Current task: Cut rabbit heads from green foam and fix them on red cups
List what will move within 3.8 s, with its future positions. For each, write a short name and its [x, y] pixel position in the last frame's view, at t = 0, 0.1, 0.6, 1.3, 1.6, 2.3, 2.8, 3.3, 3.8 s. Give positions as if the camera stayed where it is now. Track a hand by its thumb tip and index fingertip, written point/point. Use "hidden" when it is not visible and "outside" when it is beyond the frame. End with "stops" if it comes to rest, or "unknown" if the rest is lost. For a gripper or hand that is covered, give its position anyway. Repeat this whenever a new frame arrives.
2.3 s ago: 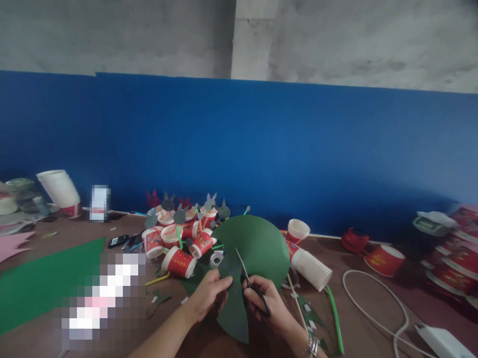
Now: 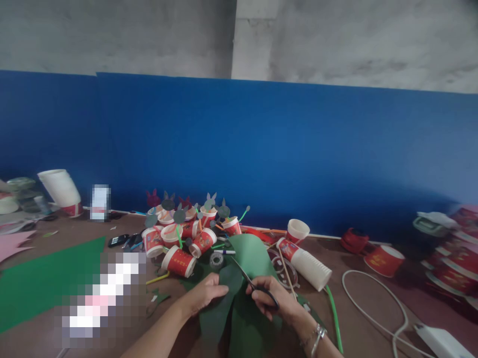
black-handled scissors: [252, 284] [252, 285] [256, 291] [256, 297] [255, 299] [256, 274] [251, 271] [244, 276] [237, 284]
large dark green foam sheet: [252, 290] [252, 293] [247, 310] [240, 319] [237, 316] stops
small rounded green foam cutout: [221, 302] [220, 302] [212, 302] [208, 306] [208, 306] [227, 258] [224, 255] [220, 248] [218, 248]
left hand: [232, 290]/[232, 294] [231, 289]/[231, 293] [222, 294]/[224, 299] [219, 300]/[207, 300] [220, 302]/[209, 300] [234, 271]/[230, 280] [234, 271]/[230, 276] [229, 266]/[226, 274] [228, 267]/[229, 271]
right hand: [249, 294]/[247, 296] [250, 294]/[248, 296] [255, 305]/[253, 306] [254, 313]/[252, 311] [251, 312]/[251, 313] [243, 278]/[248, 269] [239, 272]/[243, 267] [234, 277]/[235, 276] [227, 287]/[228, 290]

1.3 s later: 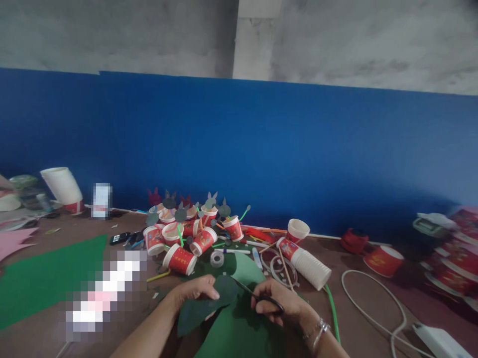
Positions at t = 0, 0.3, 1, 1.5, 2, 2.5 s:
black-handled scissors: [256, 295] [255, 297] [256, 273] [251, 269] [245, 274] [237, 282]
small rounded green foam cutout: [208, 303] [209, 304] [227, 256] [224, 253] [220, 247] [219, 247]
left hand: [219, 298]/[208, 298] [221, 300]/[210, 298] [234, 270]/[231, 278] [234, 269]/[230, 274] [230, 264]/[227, 272] [229, 265]/[230, 269]
right hand: [254, 311]/[252, 309] [251, 310]/[251, 311] [244, 276]/[248, 268] [239, 270]/[244, 266] [234, 275]/[236, 275] [227, 285]/[228, 288]

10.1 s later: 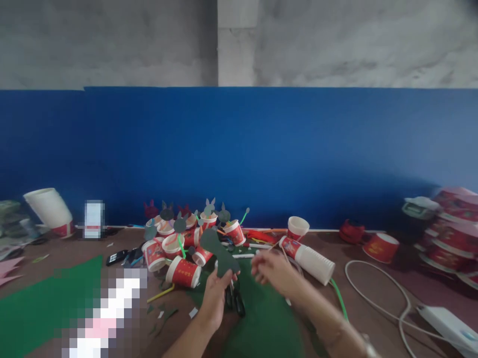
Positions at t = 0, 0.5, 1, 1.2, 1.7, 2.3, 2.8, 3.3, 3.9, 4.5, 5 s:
black-handled scissors: [235, 295] [240, 281] [252, 273] [253, 272] [241, 285] stops

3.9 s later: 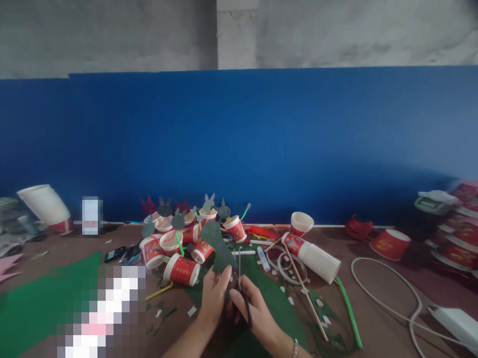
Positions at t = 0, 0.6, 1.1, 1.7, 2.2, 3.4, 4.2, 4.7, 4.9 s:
small rounded green foam cutout: [219, 249] [219, 248] [218, 248] [219, 247] [219, 246] [221, 243] [229, 247] stops

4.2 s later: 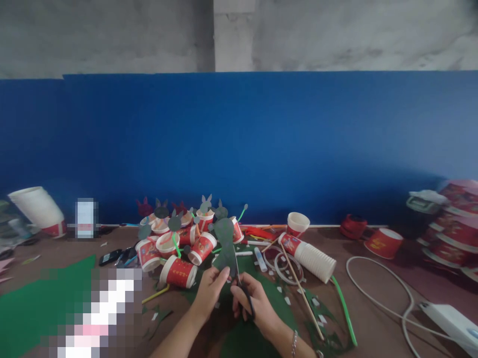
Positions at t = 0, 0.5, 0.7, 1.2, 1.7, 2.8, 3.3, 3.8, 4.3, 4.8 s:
small rounded green foam cutout: [226, 248] [226, 248] [226, 248] [226, 248] [228, 248] [237, 248] [243, 261] [244, 269] stops
left hand: [230, 267]/[231, 280] [230, 266]/[229, 280] [229, 266]/[229, 280] [228, 266]/[227, 281] [225, 265]/[226, 276] [221, 261]/[222, 268] [221, 260]/[221, 269] [223, 263]/[221, 268] [222, 263]/[219, 271] [222, 263]/[220, 273]
right hand: [230, 287]/[233, 289] [229, 287]/[234, 290] [229, 287]/[234, 290] [230, 286]/[234, 290] [228, 287]/[234, 291] [226, 289]/[234, 291] [227, 290]/[232, 293] [228, 294]/[231, 294] [229, 294]/[232, 300] [230, 295]/[234, 301]

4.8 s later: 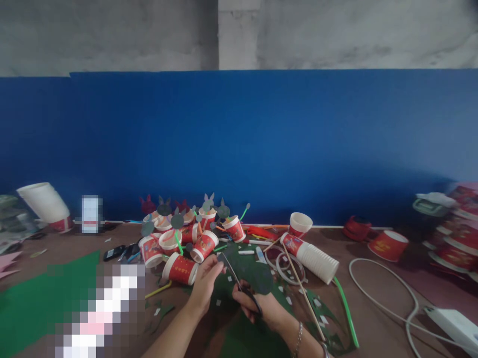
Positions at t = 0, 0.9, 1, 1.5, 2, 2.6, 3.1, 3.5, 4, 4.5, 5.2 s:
black-handled scissors: [239, 284] [240, 285] [240, 285] [241, 285] [240, 285] [259, 293] [258, 289] [258, 295] [261, 296] [245, 285] [243, 285]
small rounded green foam cutout: [247, 271] [247, 271] [247, 271] [247, 271] [248, 271] [241, 264] [244, 269] [244, 275] [244, 275] [235, 284] [234, 285]
left hand: [224, 262]/[222, 271] [223, 264]/[220, 272] [223, 265]/[220, 272] [223, 264]/[221, 273] [225, 266]/[221, 276] [223, 260]/[216, 271] [229, 266]/[222, 277] [232, 267]/[224, 278] [231, 268]/[223, 280] [235, 275]/[229, 284] [234, 272]/[228, 282]
right hand: [232, 293]/[235, 300] [233, 295]/[237, 299] [234, 295]/[237, 300] [232, 296]/[237, 299] [233, 295]/[236, 298] [251, 306]/[256, 315] [256, 301]/[257, 310] [255, 308]/[255, 318] [259, 305]/[259, 317] [241, 302]/[240, 302] [234, 294]/[237, 299]

